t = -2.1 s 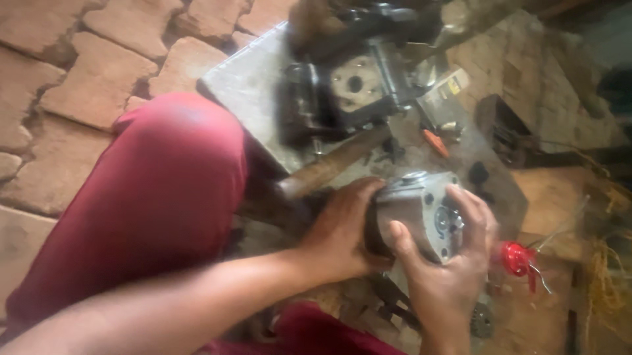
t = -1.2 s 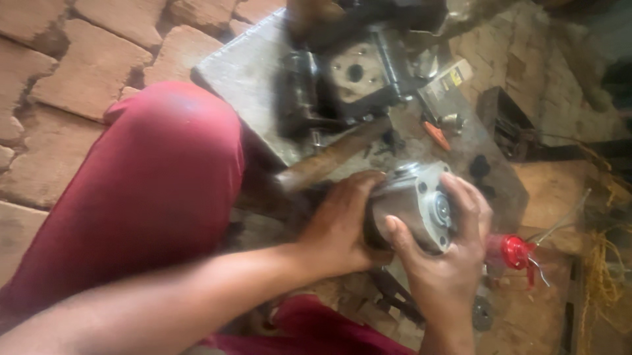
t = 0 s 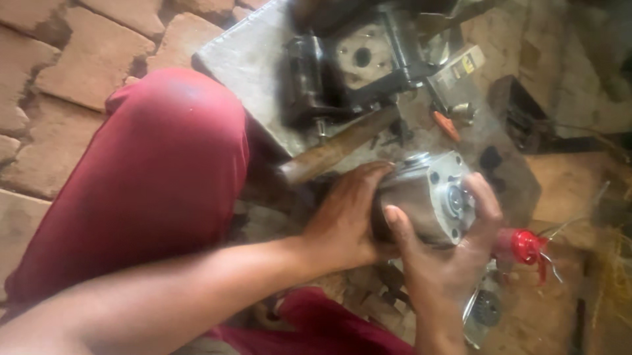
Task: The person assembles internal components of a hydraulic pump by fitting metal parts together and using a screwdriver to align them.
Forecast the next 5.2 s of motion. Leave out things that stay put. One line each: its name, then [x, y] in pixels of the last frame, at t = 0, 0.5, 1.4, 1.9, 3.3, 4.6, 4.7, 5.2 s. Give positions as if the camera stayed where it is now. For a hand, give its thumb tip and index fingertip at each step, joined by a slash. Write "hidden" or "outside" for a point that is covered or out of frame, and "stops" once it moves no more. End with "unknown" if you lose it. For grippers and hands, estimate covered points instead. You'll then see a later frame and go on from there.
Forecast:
left hand: [402, 249]/[386, 164] [397, 250]/[389, 163] [396, 250]/[389, 163] [397, 250]/[384, 165] [404, 221]/[401, 158] [405, 233]/[392, 161] [401, 233]/[393, 162] [397, 247]/[385, 162]
right hand: [386, 215]/[468, 183] [403, 216]/[476, 175] [415, 208]/[460, 190] [415, 208]/[460, 188] [388, 212]/[468, 191] [384, 221]/[464, 181] [385, 220]/[465, 181] [400, 211]/[460, 161]

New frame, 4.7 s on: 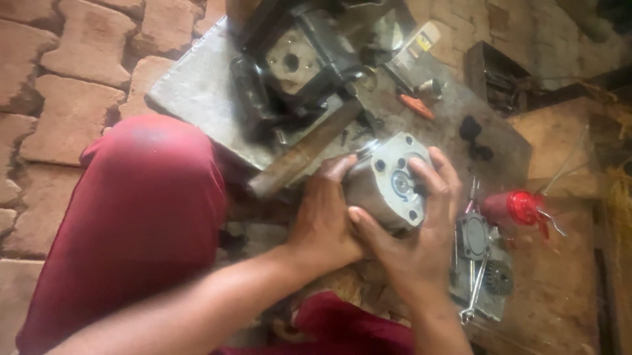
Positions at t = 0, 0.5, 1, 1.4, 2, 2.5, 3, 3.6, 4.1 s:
silver metal pump gear housing: [390, 182] [387, 185] [386, 181] [394, 188] [392, 190] [395, 184] [405, 190] [411, 185] [402, 188]
left hand: [377, 223]/[349, 157] [376, 237]/[346, 159] [383, 241]/[345, 155] [380, 242]/[351, 161] [374, 244]/[346, 165] [380, 242]/[328, 159] [370, 237]/[328, 174] [367, 238]/[318, 184] [378, 234]/[344, 161]
right hand: [351, 214]/[415, 161] [363, 203]/[405, 144] [426, 194]/[418, 144] [454, 147]/[461, 135] [379, 95]/[385, 74] [428, 97]/[422, 73] [432, 134]/[422, 122] [462, 144]/[449, 128] [414, 118]/[405, 116]

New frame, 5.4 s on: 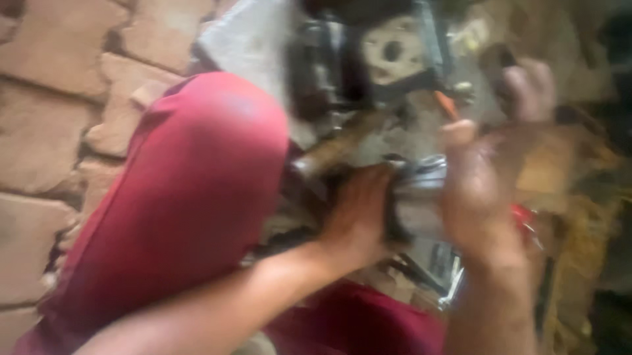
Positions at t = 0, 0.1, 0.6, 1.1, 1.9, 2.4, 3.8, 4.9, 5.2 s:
silver metal pump gear housing: [423, 197] [420, 204] [439, 210] [451, 189] [503, 212] [480, 196] [474, 208] [503, 220] [464, 201]
left hand: [405, 244]/[395, 169] [403, 246]/[393, 169] [408, 249]/[405, 179] [431, 243]/[428, 169] [511, 242]/[528, 146] [499, 215]/[507, 174] [482, 227]/[507, 191] [522, 253]/[542, 166] [487, 133]/[462, 144]
right hand: [455, 141]/[499, 94] [441, 128]/[491, 79] [492, 239]/[507, 221] [450, 256]/[471, 227] [435, 249]/[484, 219] [433, 214]/[454, 195] [412, 215]/[445, 196] [435, 234]/[476, 218] [451, 242]/[475, 217]

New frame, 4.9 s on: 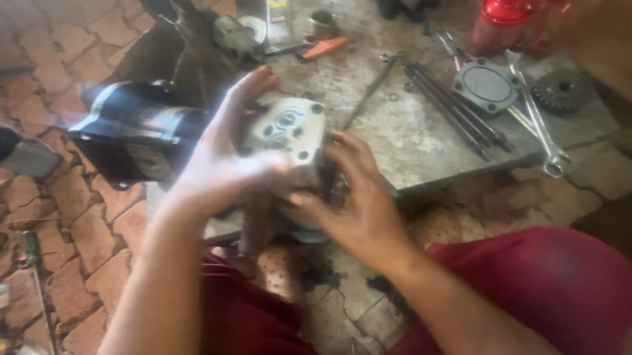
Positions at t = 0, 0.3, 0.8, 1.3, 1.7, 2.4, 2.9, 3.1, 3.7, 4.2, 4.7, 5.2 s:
silver metal pump gear housing: [285, 146] [287, 153] [278, 149] [282, 148] [287, 151] [293, 153] [276, 145] [256, 170] [201, 284] [222, 278] [168, 270] [162, 263]
left hand: [289, 166]/[265, 73] [233, 112]/[271, 109] [196, 104]/[253, 96] [219, 108]/[264, 97] [221, 115]/[268, 97] [242, 129]/[275, 105] [215, 127]/[251, 103] [194, 160]/[230, 141] [162, 244]/[203, 213] [148, 260]/[192, 224] [150, 261]/[190, 225] [166, 258]/[197, 224]
right hand: [290, 203]/[316, 142] [292, 200]/[311, 146] [283, 207]/[299, 148] [290, 208]/[307, 148] [290, 210]/[308, 150] [309, 209]/[320, 134] [309, 201]/[304, 134] [301, 223]/[286, 172] [260, 298]/[254, 241] [264, 304]/[273, 222] [292, 264]/[313, 179] [369, 214]/[367, 183]

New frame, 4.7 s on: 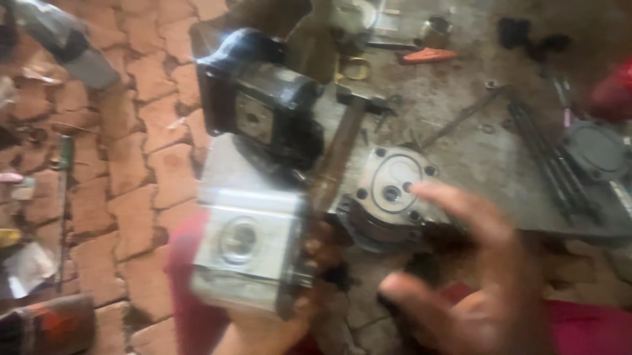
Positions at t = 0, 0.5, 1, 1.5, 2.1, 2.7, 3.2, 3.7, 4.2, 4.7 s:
silver metal pump gear housing: [251, 250] [240, 240] [254, 240] [246, 245] [237, 247] [275, 227] [340, 176] [398, 160] [419, 166] [411, 163]
left hand: [230, 235]/[276, 210] [240, 234]/[277, 209] [254, 237]/[297, 219] [254, 245]/[296, 224] [247, 255]/[292, 222] [326, 259]/[327, 224] [307, 153]/[341, 133] [388, 125]/[403, 132] [415, 133]/[412, 126] [412, 134]/[406, 129]
right hand: [388, 283]/[435, 204] [451, 245]/[459, 214] [435, 251]/[444, 221] [432, 254]/[445, 224] [432, 242]/[443, 214] [402, 277]/[434, 206] [382, 286]/[436, 144] [400, 228]/[454, 120] [415, 232]/[465, 127] [411, 227]/[461, 128]

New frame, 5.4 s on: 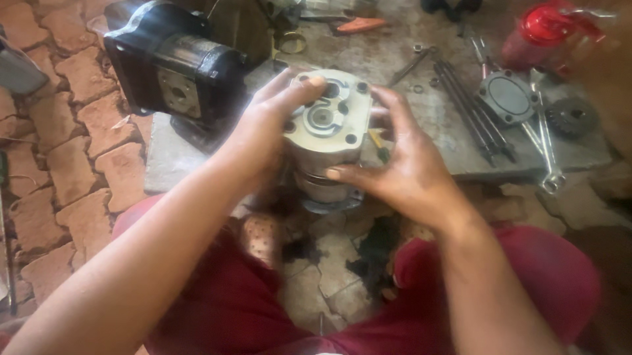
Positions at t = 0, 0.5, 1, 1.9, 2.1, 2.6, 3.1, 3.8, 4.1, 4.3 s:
left hand: [317, 83]/[312, 68] [323, 82]/[327, 74] [316, 84]/[317, 68] [316, 87]/[323, 70] [313, 85]/[320, 71] [279, 57]/[327, 70] [291, 61]/[332, 70] [293, 76]/[324, 78] [297, 87]/[322, 81] [285, 78]/[317, 76]
right hand: [330, 177]/[366, 86] [303, 170]/[359, 72] [308, 167]/[354, 65] [317, 174]/[366, 71] [316, 174]/[364, 68] [315, 178]/[367, 72] [321, 180]/[376, 78] [320, 132]/[333, 101] [323, 133]/[330, 107] [344, 121]/[343, 88]

